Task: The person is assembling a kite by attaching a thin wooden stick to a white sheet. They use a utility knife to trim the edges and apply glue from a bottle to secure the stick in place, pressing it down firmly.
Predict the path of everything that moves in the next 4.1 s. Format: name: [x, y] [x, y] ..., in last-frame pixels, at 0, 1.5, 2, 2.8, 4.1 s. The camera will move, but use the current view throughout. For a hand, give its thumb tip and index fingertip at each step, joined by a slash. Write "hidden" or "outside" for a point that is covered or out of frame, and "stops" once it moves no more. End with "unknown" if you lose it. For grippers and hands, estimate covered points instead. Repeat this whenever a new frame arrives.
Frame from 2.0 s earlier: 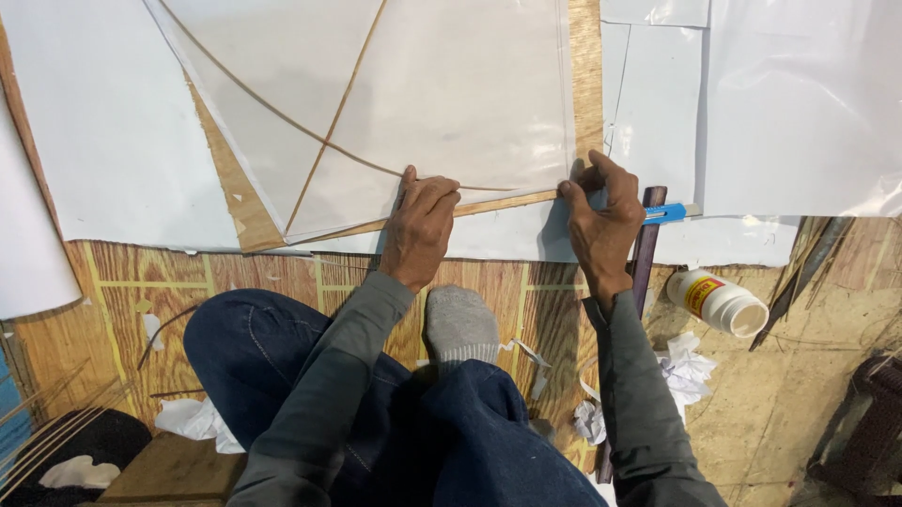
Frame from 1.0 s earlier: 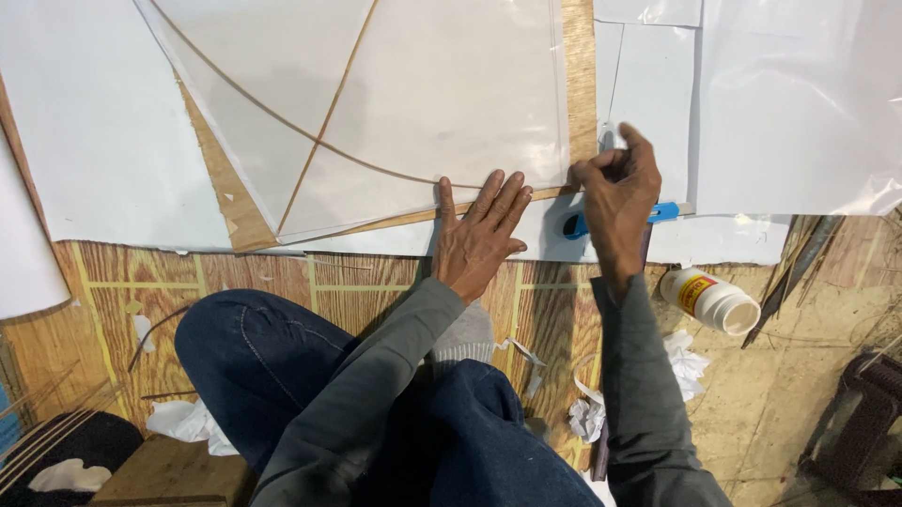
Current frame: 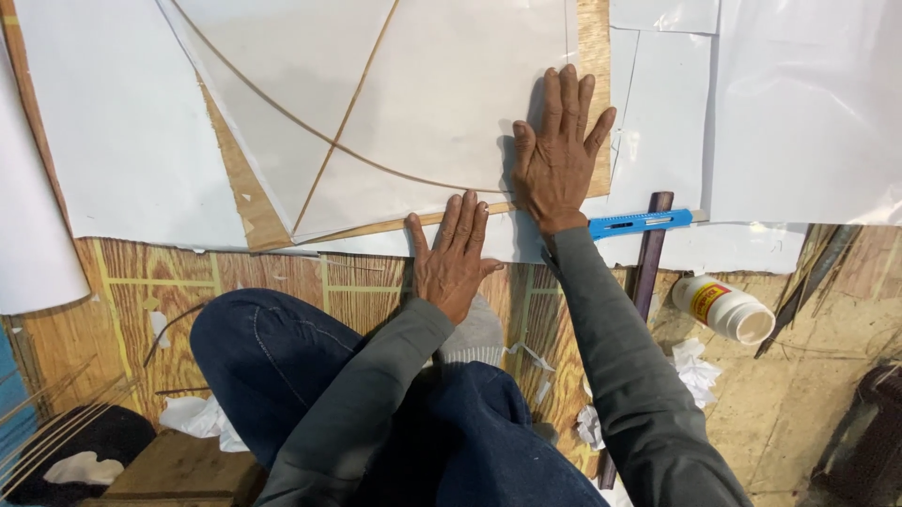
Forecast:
white kite with thin wooden sticks: [392, 87] [392, 87] [392, 87] [389, 78] [401, 68]
left hand: [498, 263]/[484, 207] [471, 269]/[435, 222] [433, 270]/[430, 233] [345, 226]/[315, 199] [359, 220]/[361, 194]
right hand: [520, 123]/[552, 74] [487, 126]/[515, 71] [392, 154]/[411, 94] [411, 251]/[408, 201] [414, 251]/[400, 210]

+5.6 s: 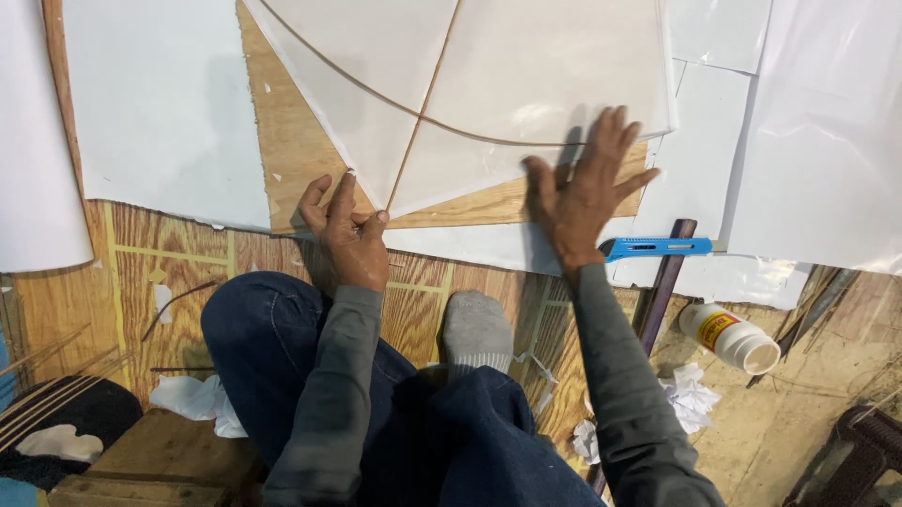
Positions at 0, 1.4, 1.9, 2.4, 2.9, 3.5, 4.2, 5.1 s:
white kite with thin wooden sticks: [459, 68] [449, 55] [450, 66] [448, 67] [425, 71] [418, 77] stops
left hand: [383, 208]/[351, 171] [294, 221]/[246, 198] [353, 202]/[285, 187] [363, 203]/[288, 187] [313, 202]/[257, 191] [480, 263]/[469, 210] [433, 242]/[372, 202] [510, 266]/[498, 208]
right hand: [529, 149]/[608, 108] [274, 185]/[261, 112] [378, 130]/[393, 78] [427, 176]/[492, 126] [581, 155]/[650, 125] [457, 141]/[492, 89] [479, 138]/[512, 89] [529, 141]/[557, 86]

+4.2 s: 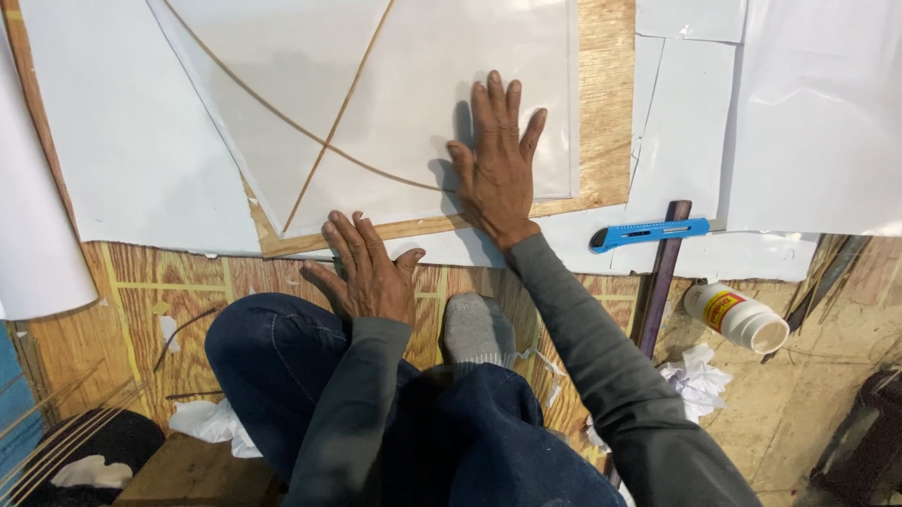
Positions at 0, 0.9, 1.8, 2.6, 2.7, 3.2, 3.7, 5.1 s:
white kite with thin wooden sticks: [385, 87] [385, 87] [385, 87] [389, 88] [400, 87] [439, 93] [438, 91] [454, 109]
left hand: [421, 249]/[355, 216] [503, 264]/[482, 208] [393, 250]/[327, 214] [364, 243]/[305, 220] [392, 248]/[328, 220] [480, 291]/[463, 255] [443, 241]/[442, 238] [466, 249]/[469, 259]
right hand: [451, 143]/[479, 88] [502, 140]/[526, 80] [503, 139]/[527, 78] [666, 142]/[658, 108] [649, 176]/[647, 145] [496, 259]/[514, 233] [470, 265]/[487, 244] [525, 263]/[554, 249]

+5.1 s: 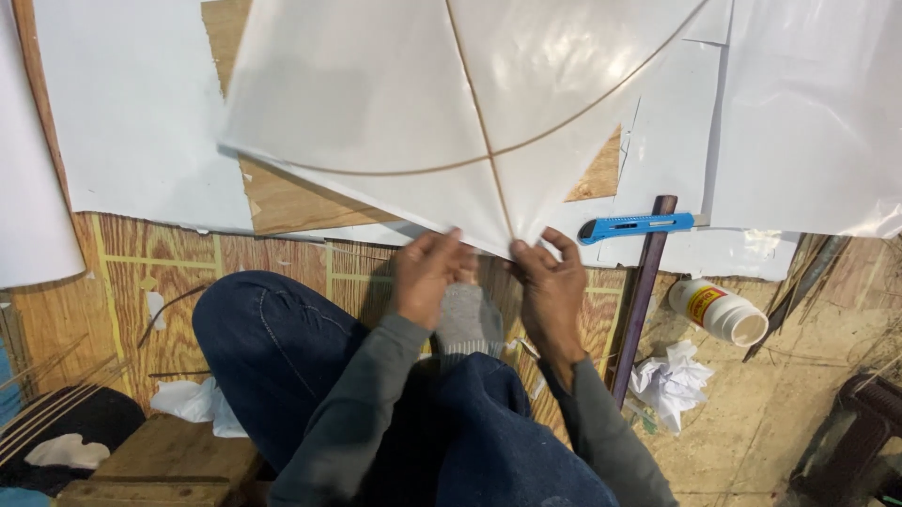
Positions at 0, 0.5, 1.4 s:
white kite with thin wooden sticks: [454, 92] [512, 108] [488, 96]
left hand: [461, 231]/[463, 242] [341, 216]/[344, 221] [461, 258]/[462, 263]
right hand: [519, 246]/[547, 234] [631, 239]/[647, 236] [534, 203]/[557, 188]

